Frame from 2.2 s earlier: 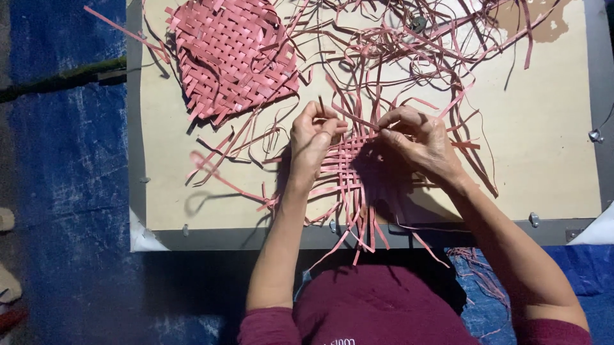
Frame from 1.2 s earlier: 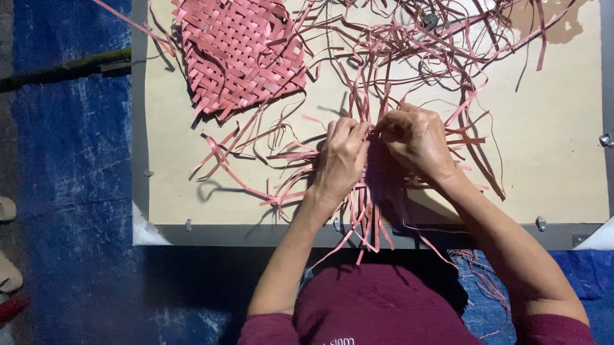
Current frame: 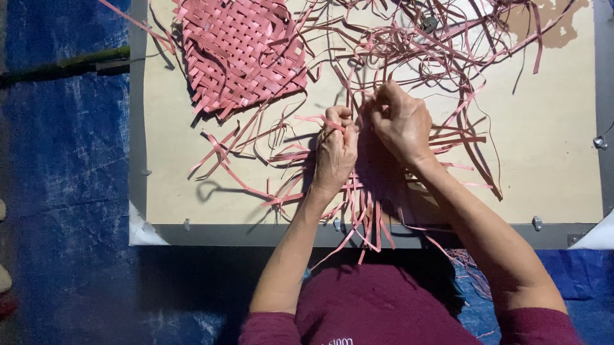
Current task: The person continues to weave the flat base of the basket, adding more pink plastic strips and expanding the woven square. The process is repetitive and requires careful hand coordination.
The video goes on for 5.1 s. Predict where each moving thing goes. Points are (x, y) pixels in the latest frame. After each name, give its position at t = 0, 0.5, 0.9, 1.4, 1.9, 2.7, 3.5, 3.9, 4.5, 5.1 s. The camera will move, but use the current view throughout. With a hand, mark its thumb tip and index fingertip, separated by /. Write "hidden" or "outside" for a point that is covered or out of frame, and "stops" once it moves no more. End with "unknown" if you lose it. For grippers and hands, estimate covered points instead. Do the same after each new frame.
pink plastic strip: (359, 128) (360, 129) (363, 127) (366, 130) (364, 134) (365, 133) (375, 127) (372, 131) (369, 118) (367, 116)
left hand: (348, 125)/(350, 115) (352, 122)/(352, 97) (360, 125)/(354, 104) (360, 127)/(357, 124) (354, 131)/(358, 125) (351, 131)/(363, 132) (365, 137)/(372, 124) (367, 122)/(366, 125) (366, 121)/(368, 119) (365, 120)/(371, 116)
right hand: (375, 110)/(376, 104) (376, 114)/(376, 103) (364, 118)/(372, 103) (370, 119)/(381, 107) (369, 130)/(363, 115) (378, 138)/(368, 136) (386, 126)/(382, 125) (390, 144)/(382, 143) (374, 115)/(371, 93) (370, 120)/(373, 95)

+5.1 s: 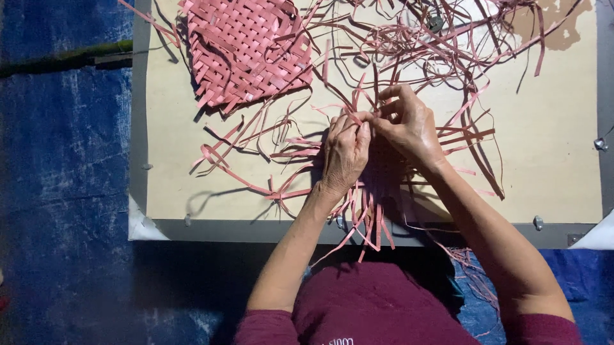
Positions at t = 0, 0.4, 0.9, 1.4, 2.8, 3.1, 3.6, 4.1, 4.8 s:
pink plastic strip: (368, 118) (373, 125) (379, 126) (380, 132) (391, 128) (393, 124) (393, 116) (387, 116) (394, 131)
left hand: (367, 122)/(373, 118) (366, 120)/(361, 83) (366, 131)/(358, 90) (374, 146)/(360, 131) (391, 140)/(387, 132) (391, 126)/(390, 130) (390, 122)/(392, 121) (388, 123)/(387, 123) (390, 129)/(388, 127)
right hand: (371, 122)/(375, 97) (384, 134)/(381, 128) (395, 139)/(384, 123) (393, 148)/(393, 133) (400, 155)/(397, 126) (445, 137)/(440, 118) (411, 120)/(400, 95) (393, 107)/(395, 104) (396, 150)/(392, 155)

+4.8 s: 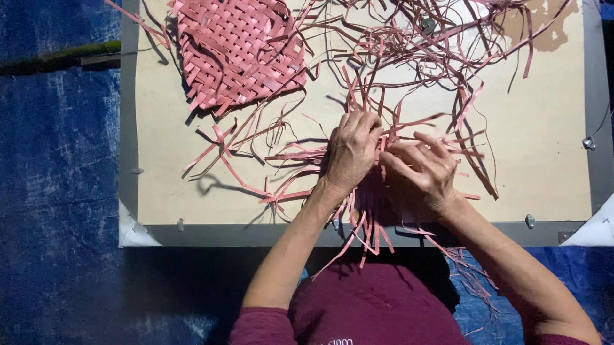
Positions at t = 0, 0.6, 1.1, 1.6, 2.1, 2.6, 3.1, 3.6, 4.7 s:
pink plastic strip: (386, 131) (385, 134) (386, 142) (391, 140) (395, 141) stops
left hand: (382, 129)/(380, 127) (381, 145)/(379, 137) (385, 152)/(382, 138) (386, 132)/(379, 133) (386, 129)/(384, 121) (398, 139)/(397, 135) (395, 122)/(396, 123) (393, 124)/(388, 112) (388, 148)/(390, 148)
right hand: (389, 151)/(385, 155) (396, 141)/(393, 132) (394, 143)/(395, 138) (402, 147)/(408, 137) (411, 145)/(414, 138) (414, 148)/(404, 153) (417, 132)/(411, 105) (399, 118)/(400, 109) (439, 132)/(441, 113)

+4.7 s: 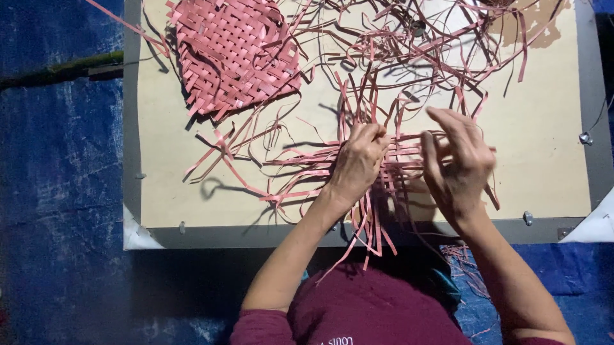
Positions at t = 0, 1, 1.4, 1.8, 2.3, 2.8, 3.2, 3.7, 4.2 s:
small pink woven base with loose ends: (367, 166) (367, 166) (373, 165) stops
left hand: (382, 148)/(385, 148) (367, 159)/(368, 142) (369, 155)/(379, 136) (377, 145)/(396, 127) (377, 146)/(397, 126) (377, 146)/(400, 122) (379, 145)/(410, 121) (377, 149)/(410, 122) (376, 150)/(403, 123)
right hand: (428, 131)/(428, 112) (400, 154)/(393, 134) (428, 185)/(419, 168) (405, 200)/(396, 178) (403, 200)/(397, 175) (399, 200)/(394, 173) (415, 198)/(411, 164) (406, 195)/(400, 165) (405, 195)/(399, 165)

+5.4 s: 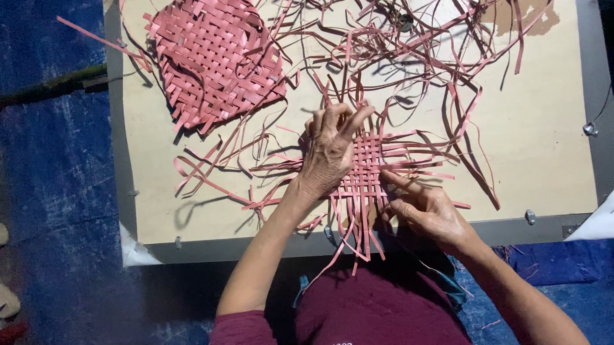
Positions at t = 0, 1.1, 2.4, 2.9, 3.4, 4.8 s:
left hand: (343, 135)/(370, 107) (353, 115)/(352, 114) (366, 122)/(372, 127) (377, 124)/(371, 131) (370, 128)/(366, 121) (290, 132)/(294, 121)
right hand: (389, 205)/(381, 172) (389, 210)/(382, 179) (381, 205)/(373, 179) (387, 208)/(380, 178) (386, 208)/(378, 175) (505, 125)/(497, 113)

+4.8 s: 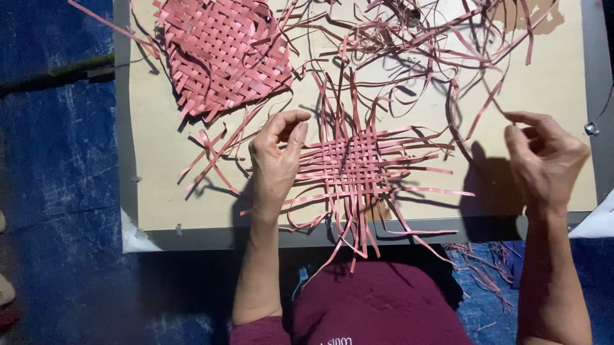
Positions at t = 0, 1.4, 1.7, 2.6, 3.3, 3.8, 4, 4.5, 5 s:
pink plastic strip: (489, 91) (486, 121) (491, 112) (529, 165) (554, 154) (390, 150) (371, 118) (383, 110) (384, 55)
left hand: (304, 126)/(308, 115) (336, 137)/(338, 127) (363, 140)/(369, 128) (479, 28)/(470, 20) (532, 110)/(585, 67) (347, 112)/(361, 105) (292, 91)/(293, 77) (322, 116)/(315, 91) (317, 111)/(312, 95)
right hand: (515, 127)/(507, 115) (487, 147)/(484, 128) (494, 139)/(492, 122) (542, 206)/(536, 205) (547, 212)/(544, 196) (411, 179)/(396, 168) (375, 143)/(365, 141) (411, 131)/(400, 120) (405, 63)/(400, 71)

